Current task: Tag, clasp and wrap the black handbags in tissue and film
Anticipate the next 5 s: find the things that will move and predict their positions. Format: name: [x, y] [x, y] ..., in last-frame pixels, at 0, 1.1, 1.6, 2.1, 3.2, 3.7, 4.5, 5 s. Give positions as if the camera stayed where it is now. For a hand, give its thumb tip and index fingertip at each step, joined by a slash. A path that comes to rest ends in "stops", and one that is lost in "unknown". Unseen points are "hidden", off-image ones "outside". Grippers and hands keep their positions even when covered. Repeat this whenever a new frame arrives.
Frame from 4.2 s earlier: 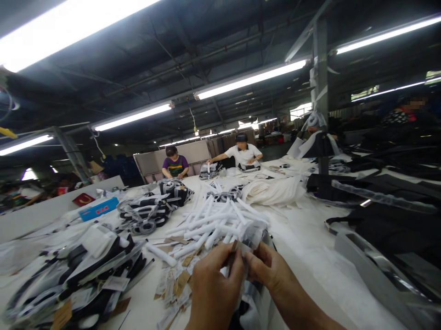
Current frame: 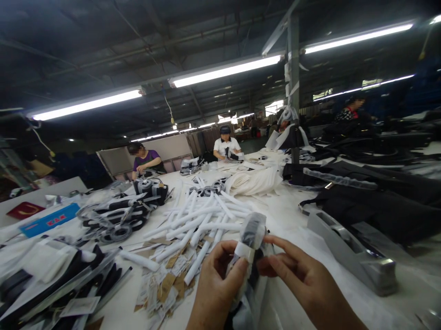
black handbag with film-wrapped buckle strap: [247, 270] [252, 258] [255, 268] stops
white and brown hang tags on a string: hidden hidden hidden [161, 254] [223, 232] [249, 229] [255, 246] [258, 242]
left hand: [249, 256]/[244, 250] [221, 285]/[222, 266] [179, 250]/[176, 246] [165, 233]/[164, 232] [219, 212]/[215, 214] [240, 239]/[239, 229] [248, 214]/[243, 225] [252, 205]/[248, 217]

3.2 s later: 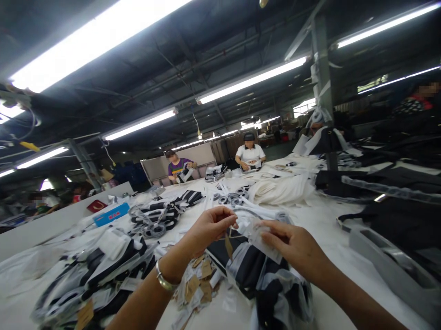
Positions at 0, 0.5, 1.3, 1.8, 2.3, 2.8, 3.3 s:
white and brown hang tags on a string: [245, 235] [270, 235] [275, 251] [279, 248] [293, 251] [320, 257] [313, 251]
left hand: [241, 216]/[238, 218] [261, 244]/[260, 235] [268, 219]/[263, 230] [271, 211]/[268, 222] [290, 216]/[283, 227] [289, 210]/[282, 221] [293, 202]/[285, 212]
right hand: [262, 231]/[256, 222] [279, 226]/[271, 212] [289, 252]/[274, 241] [306, 239]/[284, 241] [306, 231]/[297, 230] [324, 238]/[310, 251] [322, 245]/[304, 227]

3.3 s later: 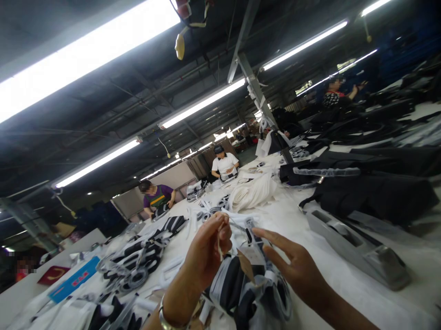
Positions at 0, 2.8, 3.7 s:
white and brown hang tags on a string: [247, 257] [245, 288] [240, 293]
left hand: [227, 216]/[227, 225] [235, 300]/[236, 269] [243, 298]/[243, 272]

